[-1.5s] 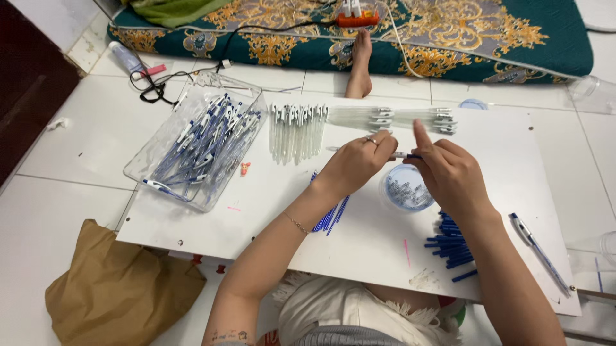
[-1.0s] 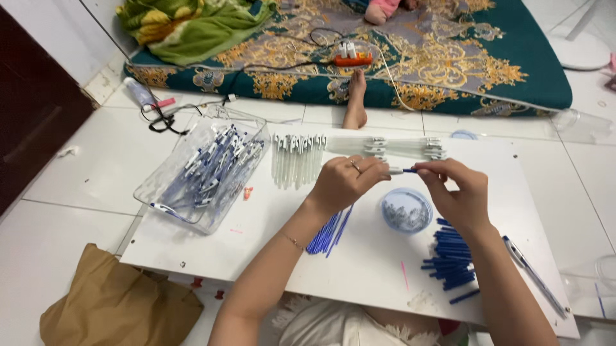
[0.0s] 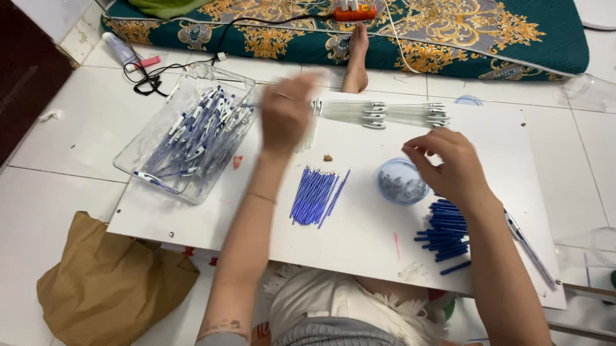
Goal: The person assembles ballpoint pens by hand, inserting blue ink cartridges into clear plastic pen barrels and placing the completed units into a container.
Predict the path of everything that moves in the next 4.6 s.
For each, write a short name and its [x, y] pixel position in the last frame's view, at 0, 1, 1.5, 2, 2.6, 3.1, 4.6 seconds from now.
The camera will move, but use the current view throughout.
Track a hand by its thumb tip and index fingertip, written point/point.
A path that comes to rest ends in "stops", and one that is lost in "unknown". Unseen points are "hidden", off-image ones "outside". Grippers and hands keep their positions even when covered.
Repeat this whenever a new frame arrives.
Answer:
left hand: [304, 87]/[321, 75] [334, 179]/[343, 179] [363, 156]/[356, 151] [382, 142]/[390, 140] [386, 150]/[393, 150] [389, 150]/[395, 150] [385, 151]/[391, 142]
right hand: [409, 148]/[407, 146] [454, 195]/[450, 191] [415, 181]/[412, 174] [411, 169]/[408, 167] [413, 145]/[411, 131] [413, 136]/[414, 123] [419, 138]/[417, 125]

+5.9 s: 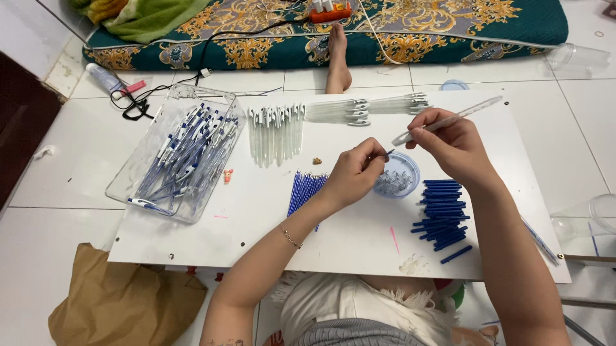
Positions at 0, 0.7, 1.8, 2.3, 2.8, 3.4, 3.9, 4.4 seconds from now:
thin blue ink cartridge: [383, 156] [387, 185] hidden hidden hidden hidden hidden hidden
clear pen barrel with white clip: [447, 121] [403, 135] [340, 129] [350, 127] [358, 138] [364, 145] [362, 142] [355, 139]
dark blue pen plunger: hidden hidden hidden [440, 183] [419, 126] [414, 135] [411, 140] [399, 133]
left hand: [379, 161]/[385, 162] [387, 156]/[410, 150] [354, 124]/[358, 119] [360, 130]/[348, 121] [373, 137]/[381, 120] [375, 143]/[387, 131] [373, 137]/[382, 131] [366, 136]/[367, 125]
right hand: [412, 132]/[409, 126] [393, 129]/[389, 165] [442, 183]/[436, 181] [437, 181]/[436, 182] [423, 130]/[414, 123] [409, 133]/[417, 126] [397, 140]/[400, 134] [406, 127]/[407, 126]

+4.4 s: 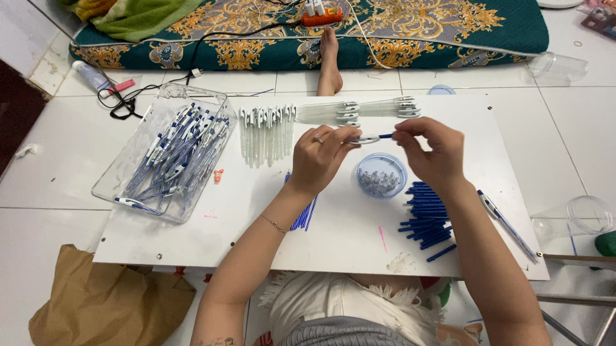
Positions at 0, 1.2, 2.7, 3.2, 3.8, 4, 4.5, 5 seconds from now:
clear pen barrel with white clip: [345, 141] [179, 133] hidden hidden hidden hidden hidden hidden
clear pen barrel with white clip: hidden hidden [263, 128] [314, 175] [328, 161] [339, 154] [342, 157] [340, 142]
thin blue ink cartridge: hidden hidden hidden hidden hidden [326, 181] [355, 166] [355, 150]
left hand: [355, 139]/[356, 127] [188, 127]/[179, 118] [278, 132]/[264, 128] [322, 192]/[312, 184] [332, 166]/[327, 176] [351, 160]/[347, 171] [359, 165]/[357, 170] [354, 155]/[355, 152]
right hand: [395, 130]/[395, 129] [369, 163]/[366, 158] [386, 182]/[383, 170] [386, 179]/[383, 173] [388, 165]/[382, 161] [378, 157]/[376, 144] [370, 164]/[369, 152] [397, 140]/[401, 111]

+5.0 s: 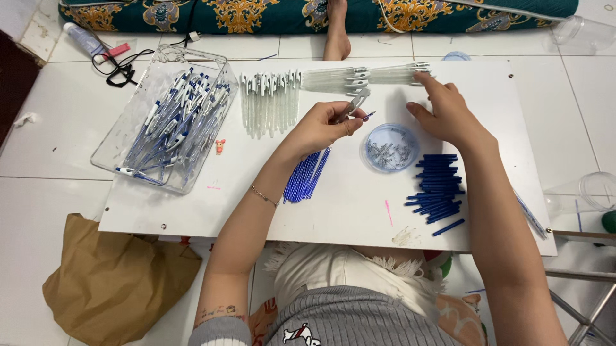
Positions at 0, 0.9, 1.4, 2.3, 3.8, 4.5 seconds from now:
clear pen barrel with white clip: [348, 110] [351, 113] [350, 111] [360, 101] [354, 116] [368, 126]
clear pen barrel with white clip: hidden [407, 105] [418, 80] [370, 119] [365, 123] [361, 119]
left hand: [363, 124]/[364, 120] [365, 126]/[365, 128] [365, 122]/[363, 128] [373, 119]/[376, 108] [377, 128]/[373, 113] [366, 118]/[369, 116]
right hand: [410, 108]/[415, 76] [416, 112]/[417, 104] [411, 86]/[413, 85] [381, 113]/[377, 106] [403, 112]/[409, 108] [397, 121]/[393, 115]

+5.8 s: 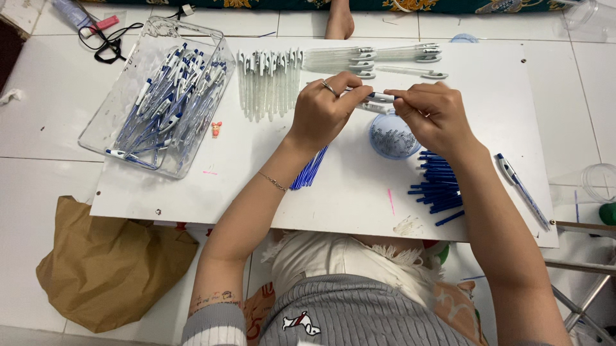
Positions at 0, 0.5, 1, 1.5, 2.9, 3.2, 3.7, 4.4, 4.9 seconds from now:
clear pen barrel with white clip: [364, 105] [358, 101] [222, 22] hidden [331, 131] [345, 124] [366, 97] [366, 100] [363, 93]
clear pen barrel with white clip: [358, 93] [356, 90] [206, 38] hidden hidden hidden hidden hidden hidden
thin blue ink cartridge: hidden hidden hidden hidden hidden [338, 164] [371, 113] [368, 114] [362, 124]
left hand: [362, 88]/[367, 92] [363, 87]/[369, 85] [222, 26]/[216, 8] [255, 64]/[259, 48] [334, 137]/[329, 144] [348, 126]/[338, 136] [376, 103]/[376, 114] [379, 108]/[378, 118] [370, 95]/[373, 97]
right hand: [391, 96]/[382, 96] [399, 91]/[390, 87] [410, 81]/[400, 84] [411, 101]/[403, 101] [415, 119]/[403, 116] [397, 126]/[392, 121] [386, 106]/[383, 102] [382, 112]/[380, 110] [391, 106]/[386, 109]

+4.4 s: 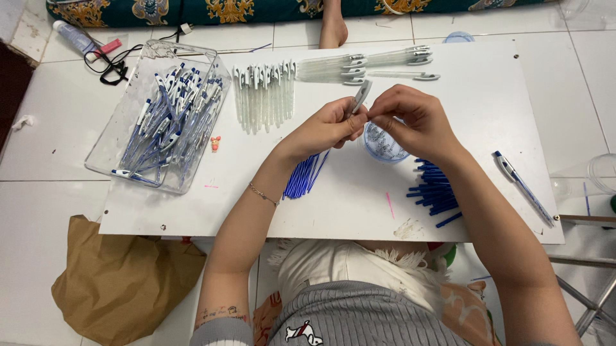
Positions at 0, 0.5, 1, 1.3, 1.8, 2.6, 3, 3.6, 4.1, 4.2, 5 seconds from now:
clear pen barrel with white clip: [355, 104] [352, 97] [368, 117] [369, 117] [369, 116] [345, 96] [341, 103] [329, 99] [338, 114] [340, 114] [351, 120]
thin blue ink cartridge: [358, 117] [352, 128] [439, 56] [434, 54] [424, 62] [345, 26] [357, 21] [322, 42] [350, 61] [362, 70] hidden
dark blue pen plunger: hidden hidden hidden hidden hidden hidden [442, 154] [431, 136] [434, 72] [447, 78] [402, 99]
left hand: [368, 111]/[369, 121] [358, 99]/[362, 100] [365, 110]/[383, 109] [366, 113]/[386, 109] [367, 112]/[386, 107] [342, 93]/[355, 63] [343, 98]/[352, 56] [328, 76]/[336, 85] [342, 94]/[348, 93] [343, 99]/[348, 92] [371, 115]/[378, 105]
right hand: [370, 115]/[368, 113] [379, 108]/[375, 112] [403, 88]/[391, 83] [405, 87]/[392, 84] [395, 96]/[384, 90] [438, 151]/[436, 148] [439, 164]/[438, 154] [432, 140]/[430, 145] [436, 73]/[441, 73] [432, 76]/[438, 78] [401, 95]/[393, 94]

